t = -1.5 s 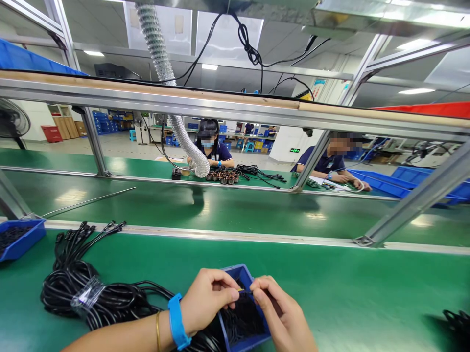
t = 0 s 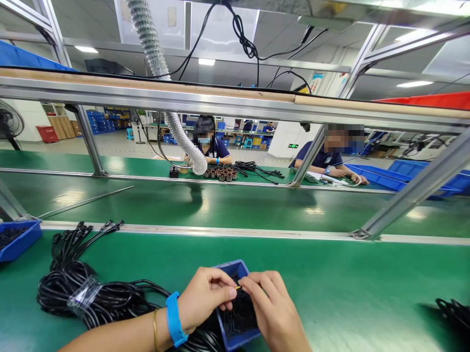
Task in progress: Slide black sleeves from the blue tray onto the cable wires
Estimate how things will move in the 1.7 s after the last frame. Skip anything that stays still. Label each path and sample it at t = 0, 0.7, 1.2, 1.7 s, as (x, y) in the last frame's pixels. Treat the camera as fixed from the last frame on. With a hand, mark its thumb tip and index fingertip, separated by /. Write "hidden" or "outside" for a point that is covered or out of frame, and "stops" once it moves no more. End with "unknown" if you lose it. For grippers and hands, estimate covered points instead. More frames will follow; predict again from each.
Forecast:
left hand: (244, 292)/(236, 290) (245, 294)/(237, 293) (242, 293)/(234, 289) (232, 296)/(227, 275)
right hand: (251, 288)/(238, 282) (256, 287)/(242, 282) (250, 295)/(237, 287) (240, 289)/(238, 271)

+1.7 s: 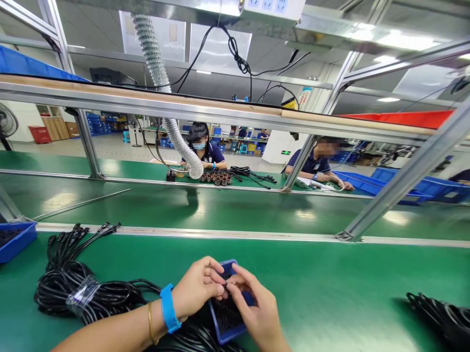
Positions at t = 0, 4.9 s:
bundle of black cables: (84, 294) (244, 201)

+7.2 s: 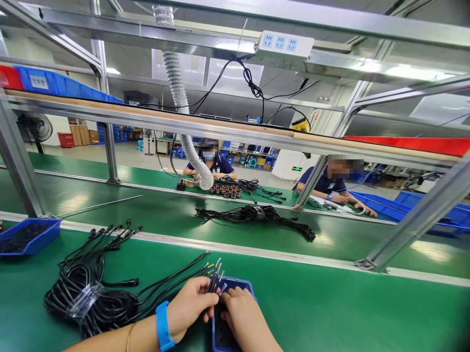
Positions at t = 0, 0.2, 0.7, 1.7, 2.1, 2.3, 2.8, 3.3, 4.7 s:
bundle of black cables: (84, 302) (89, 297) (94, 294) (94, 293) (94, 292) (94, 293) (94, 293) (94, 293) (195, 264)
left hand: (224, 296)/(220, 296) (225, 295)/(222, 298) (224, 298)/(221, 298) (227, 299)/(220, 302) (229, 301)/(221, 304) (228, 301)/(221, 303) (227, 300)/(221, 303) (227, 307)/(222, 309) (225, 296)/(220, 288)
right hand: (226, 312)/(219, 302) (231, 305)/(222, 306) (231, 292)/(227, 294) (231, 295)/(224, 292) (233, 290)/(229, 290) (231, 290)/(228, 292) (236, 289)/(230, 284) (233, 291)/(229, 293) (221, 312)/(226, 304)

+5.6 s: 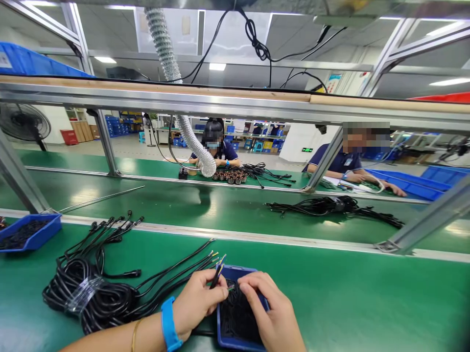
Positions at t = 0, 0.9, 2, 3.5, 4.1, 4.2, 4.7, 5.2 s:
left hand: (234, 291)/(225, 292) (232, 285)/(224, 290) (235, 292)/(225, 298) (235, 291)/(225, 297) (237, 295)/(229, 301) stops
right hand: (245, 284)/(239, 289) (238, 287)/(229, 281) (245, 286)/(236, 281) (244, 292)/(234, 288) (249, 287)/(239, 286) (248, 287)/(239, 286) (245, 288)/(240, 288) (246, 290)/(241, 290)

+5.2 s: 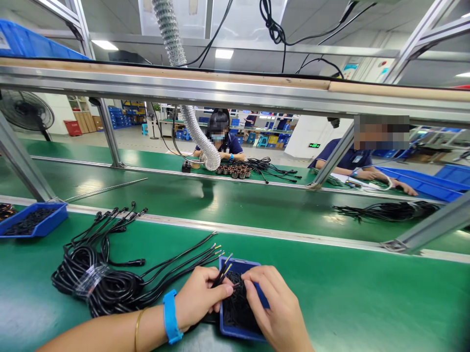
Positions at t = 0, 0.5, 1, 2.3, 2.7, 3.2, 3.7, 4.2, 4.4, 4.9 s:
left hand: (238, 287)/(231, 292) (237, 289)/(231, 293) (238, 292)/(232, 295) (232, 278)/(230, 279) (233, 281)/(226, 285) (232, 282)/(225, 284) (232, 285)/(225, 286) (233, 288)/(226, 288) stops
right hand: (250, 283)/(244, 282) (249, 283)/(244, 282) (245, 285)/(241, 290) (238, 292)/(231, 289) (246, 278)/(237, 278) (240, 286)/(231, 289) (239, 280)/(234, 283) (242, 278)/(237, 283) stops

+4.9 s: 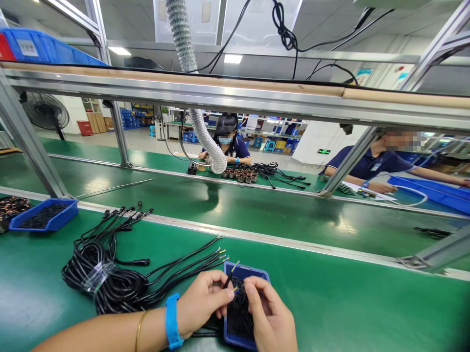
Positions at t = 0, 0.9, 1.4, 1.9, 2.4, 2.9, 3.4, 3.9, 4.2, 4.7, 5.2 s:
left hand: (240, 294)/(230, 294) (240, 288)/(229, 291) (241, 293)/(227, 293) (242, 292)/(231, 295) (236, 289)/(230, 291) (241, 302)/(229, 293) (234, 281)/(236, 277) (250, 283)/(241, 284) (249, 287)/(241, 289) (250, 288)/(241, 293) (246, 282)/(239, 286)
right hand: (247, 287)/(242, 286) (246, 286)/(241, 282) (242, 288)/(238, 287) (245, 287)/(240, 284) (239, 291)/(231, 284) (233, 298)/(237, 304) (236, 303)/(229, 293) (242, 288)/(236, 292) (255, 280)/(251, 278) (254, 281)/(251, 278) (250, 281)/(248, 284)

